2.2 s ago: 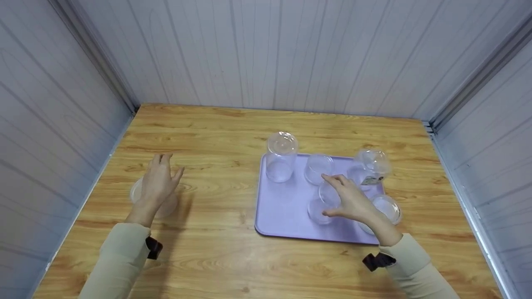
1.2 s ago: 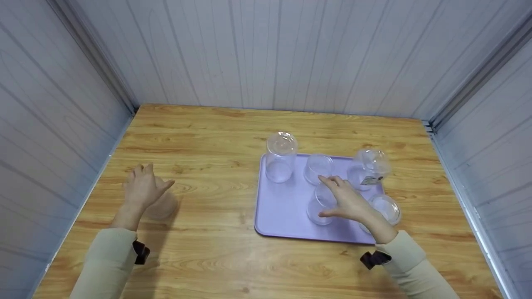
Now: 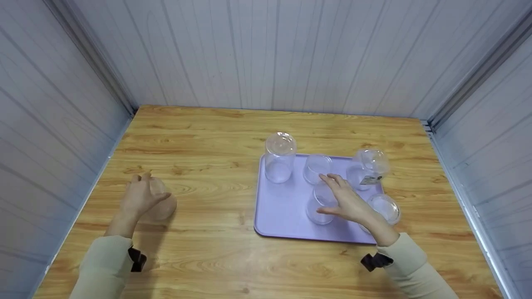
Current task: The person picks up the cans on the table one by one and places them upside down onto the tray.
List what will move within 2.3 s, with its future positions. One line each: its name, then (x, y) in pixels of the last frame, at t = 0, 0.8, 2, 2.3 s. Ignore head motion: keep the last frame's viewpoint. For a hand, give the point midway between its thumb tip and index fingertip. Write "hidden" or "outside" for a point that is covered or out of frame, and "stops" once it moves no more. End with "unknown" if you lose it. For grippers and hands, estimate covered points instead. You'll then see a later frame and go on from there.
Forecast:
clear plastic can: (156, 199) (166, 195) (194, 187) (203, 182)
left hand: (156, 182) (163, 179) (188, 172) (194, 170)
right hand: (316, 191) (316, 187) (321, 177) (322, 176)

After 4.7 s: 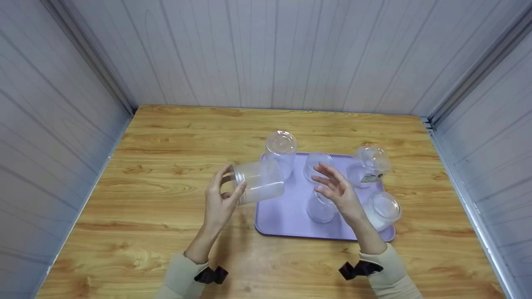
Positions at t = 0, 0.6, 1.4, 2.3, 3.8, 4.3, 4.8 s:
clear plastic can: (258, 181) (270, 184) (282, 188) (285, 190) (289, 190) (289, 195) (284, 201)
left hand: (236, 172) (247, 174) (258, 177) (261, 179) (254, 175) (245, 169) (238, 163)
right hand: (316, 175) (308, 178) (303, 179) (300, 181) (300, 180) (290, 186) (280, 193)

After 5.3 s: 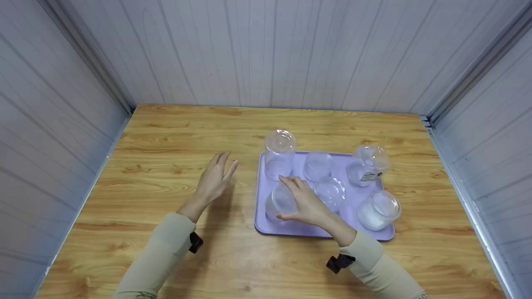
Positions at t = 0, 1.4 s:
left hand: (231, 154) (226, 133)

